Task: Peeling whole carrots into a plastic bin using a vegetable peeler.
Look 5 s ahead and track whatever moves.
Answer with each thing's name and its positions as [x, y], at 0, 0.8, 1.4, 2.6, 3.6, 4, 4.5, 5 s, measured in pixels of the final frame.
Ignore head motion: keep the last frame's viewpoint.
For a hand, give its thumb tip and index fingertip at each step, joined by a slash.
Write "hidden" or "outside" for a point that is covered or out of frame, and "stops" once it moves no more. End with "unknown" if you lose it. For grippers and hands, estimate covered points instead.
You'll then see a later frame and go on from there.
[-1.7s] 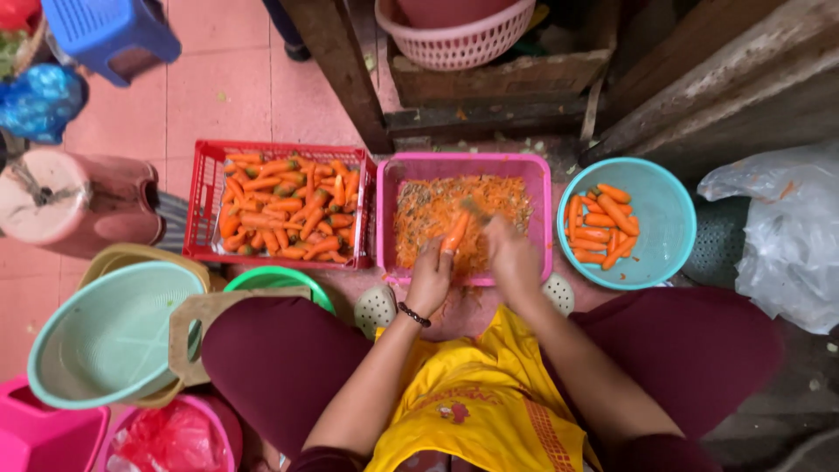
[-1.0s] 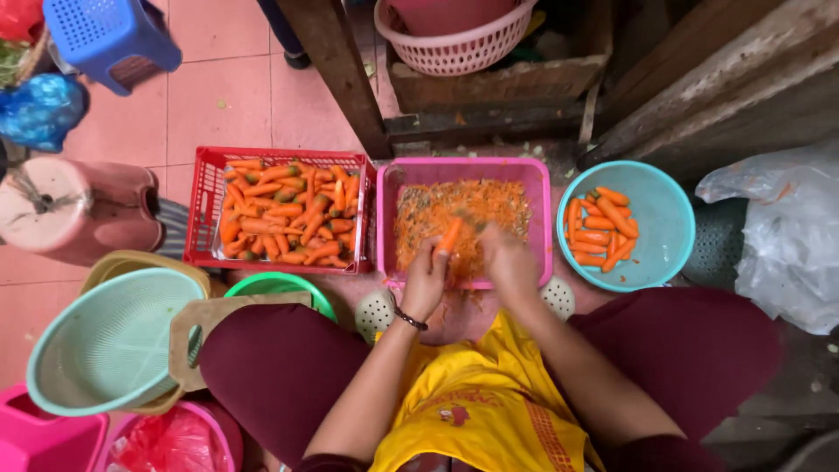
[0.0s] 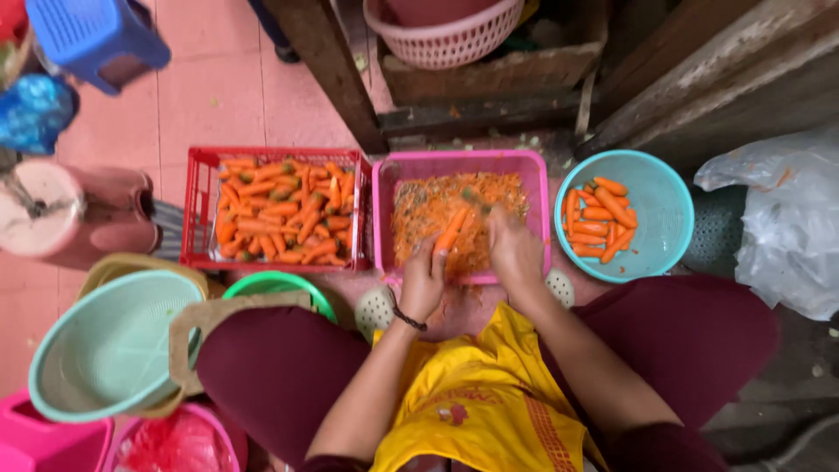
large orange carrot: [451, 232] [446, 235] [458, 227] [446, 239] [437, 258] [444, 245] stops
green vegetable peeler: [480, 205] [452, 235] [483, 209] [469, 230] [447, 257] [461, 240] [489, 211] [470, 238]
left hand: [444, 247]/[444, 232] [455, 247]/[447, 227] [449, 245]/[454, 232] [451, 247]/[449, 231] [442, 270]/[436, 248] [445, 261]/[441, 239] [441, 256]/[440, 233] [440, 252]/[442, 233]
right hand: [483, 228]/[489, 229] [471, 248]/[472, 240] [482, 230]/[492, 230] [473, 247]/[482, 239] [464, 274]/[463, 260] [471, 254]/[471, 248] [488, 235]/[490, 225] [468, 252]/[470, 243]

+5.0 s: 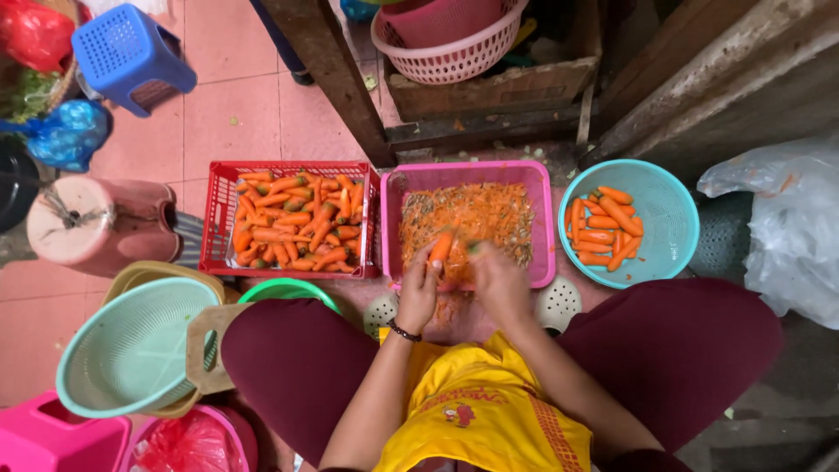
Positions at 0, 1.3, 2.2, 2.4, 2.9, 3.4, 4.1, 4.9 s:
large orange carrot: [440, 249] [448, 246] [443, 253] [439, 254] [442, 258] [438, 242] [454, 249] [462, 259]
green vegetable peeler: [471, 246] [458, 245] [476, 224] [447, 252] [457, 255] [463, 238] [473, 237] [491, 237]
left hand: [440, 259]/[442, 242] [436, 255]/[445, 239] [422, 251]/[437, 248] [420, 250]/[435, 250] [450, 257]/[428, 246] [439, 260]/[436, 246] [442, 261]/[447, 251] [445, 268]/[456, 269]
right hand: [469, 260]/[471, 252] [471, 259]/[472, 247] [478, 247]/[481, 238] [464, 261]/[467, 255] [447, 275]/[451, 241] [468, 255]/[467, 243] [473, 254]/[475, 256] [487, 238]/[488, 246]

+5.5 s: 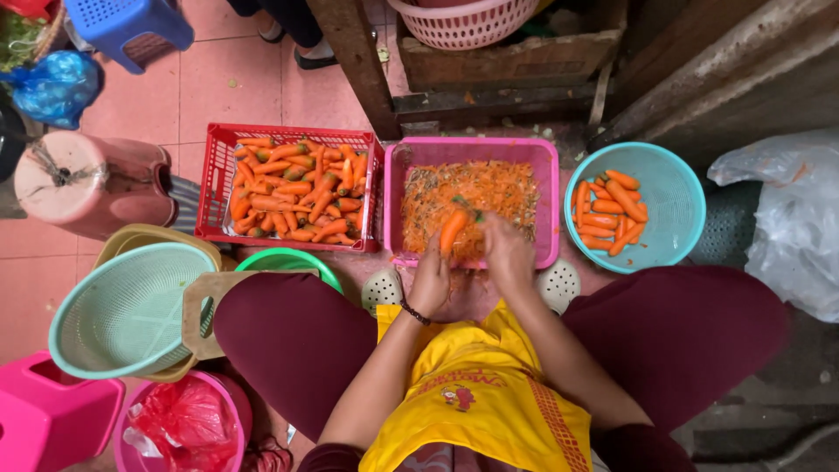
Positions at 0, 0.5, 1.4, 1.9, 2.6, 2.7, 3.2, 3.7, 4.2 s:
green vegetable peeler: [471, 211] [472, 219] [448, 233] [464, 216] [445, 233] [457, 225] [482, 206] [475, 211] [490, 216]
left hand: [447, 251]/[443, 223] [444, 256]/[439, 228] [435, 244]/[448, 238] [442, 250]/[441, 235] [427, 242]/[444, 250] [430, 241]/[445, 250] [437, 240]/[447, 242] [429, 240]/[434, 256] [449, 252]/[459, 268]
right hand: [482, 230]/[484, 228] [479, 239]/[478, 236] [466, 247]/[467, 236] [472, 234]/[473, 224] [460, 248]/[461, 236] [467, 240]/[470, 230] [489, 226]/[489, 215] [479, 230]/[481, 222] [475, 217]/[487, 222]

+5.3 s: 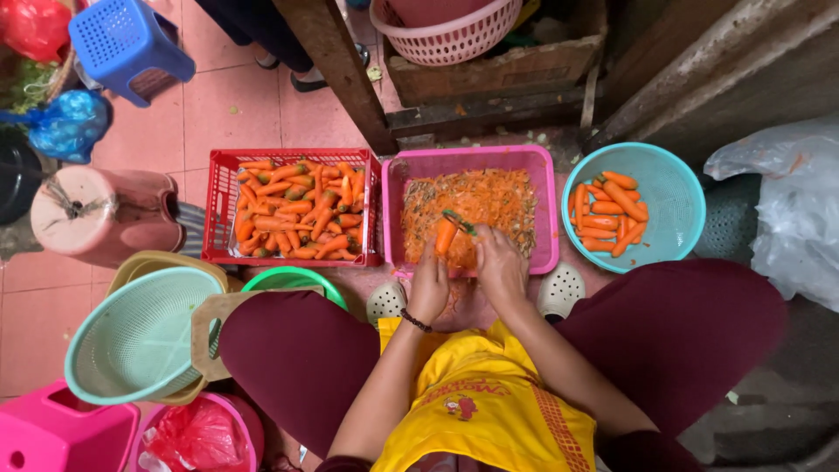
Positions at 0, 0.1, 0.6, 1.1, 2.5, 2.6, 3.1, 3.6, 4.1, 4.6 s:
green vegetable peeler: [463, 224] [450, 236] [448, 236] [468, 216] [456, 232] [464, 218] [475, 214] [480, 210] [466, 214] [457, 225]
left hand: [441, 257]/[435, 232] [441, 257]/[435, 234] [439, 258]/[433, 233] [439, 256]/[436, 235] [434, 244]/[443, 261] [437, 246]/[448, 267] [435, 247]/[454, 249] [431, 246]/[443, 264] [425, 245]/[433, 264] [428, 244]/[439, 257]
right hand: [477, 246]/[473, 230] [464, 254]/[464, 244] [467, 252]/[464, 240] [479, 238]/[476, 224] [467, 249]/[467, 237] [476, 238]/[475, 225] [482, 230]/[483, 224] [482, 228]/[485, 220] [473, 232]/[475, 226] [467, 242]/[471, 240]

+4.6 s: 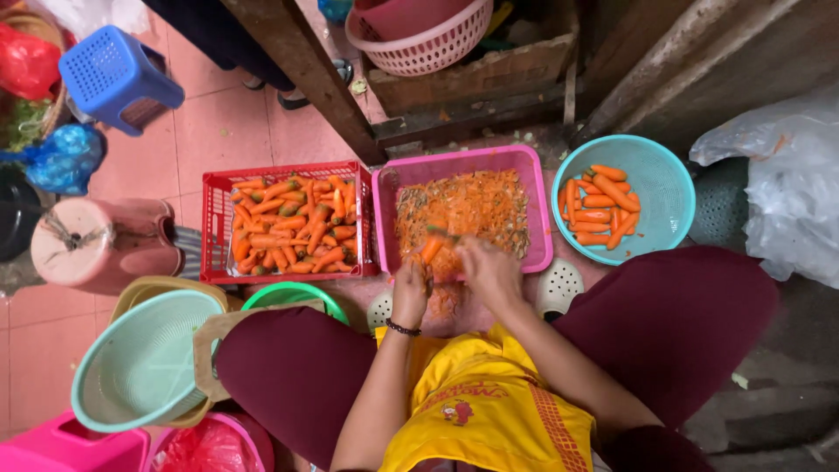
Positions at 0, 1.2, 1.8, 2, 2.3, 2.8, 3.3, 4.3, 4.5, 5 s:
green vegetable peeler: [448, 236] [469, 218] [438, 254] [465, 220] [444, 239] [465, 216] [473, 210] [453, 232] [459, 221] [465, 214]
left hand: [419, 257]/[432, 269] [438, 269]/[434, 246] [430, 263]/[428, 240] [437, 264]/[433, 244] [438, 261]/[437, 243] [435, 266]/[436, 245] [435, 260]/[434, 239] [422, 254]/[432, 241] stops
right hand: [459, 252]/[463, 250] [477, 239]/[479, 232] [457, 261]/[457, 254] [475, 239]/[476, 229] [461, 252]/[461, 245] [476, 232]/[477, 223] [479, 231]/[480, 224] [460, 247]/[461, 240] [466, 238]/[466, 232] [469, 235]/[470, 228]

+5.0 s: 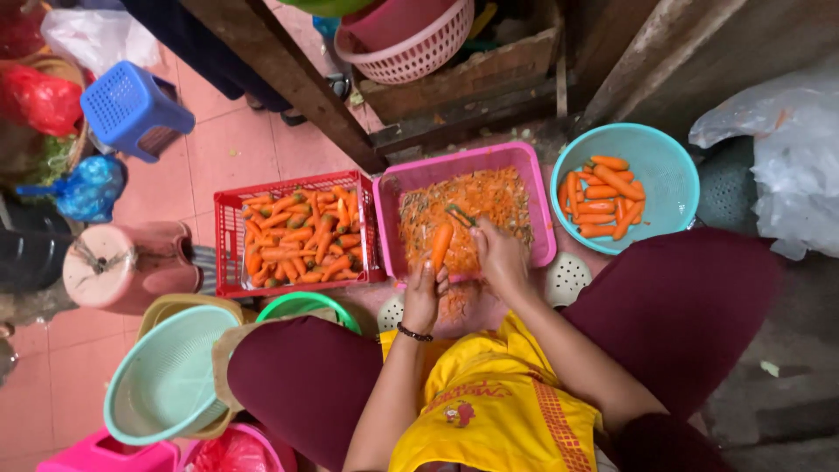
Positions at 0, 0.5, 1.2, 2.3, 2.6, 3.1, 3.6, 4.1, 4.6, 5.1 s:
large orange carrot: [440, 246] [425, 249] [456, 263] [626, 207] stops
green vegetable peeler: [464, 218] [439, 244] [471, 235] [482, 246] [476, 243] [481, 233] [384, 252] [312, 261] [329, 255] [319, 215]
left hand: [426, 262]/[435, 250] [417, 258]/[424, 264] [448, 264]/[455, 263] [443, 265]/[453, 277] [462, 284]/[458, 258] [462, 282]/[450, 249] [302, 292]/[296, 274] [259, 278]/[260, 280] [260, 263]/[253, 257] [274, 229]/[282, 222]
right hand: [469, 238]/[470, 231] [451, 256]/[453, 255] [458, 239]/[467, 252] [458, 270]/[471, 249] [461, 257]/[471, 247] [464, 250]/[481, 243] [382, 266]/[386, 253] [318, 269]/[321, 266] [329, 263]/[332, 259] [306, 239]/[319, 214]

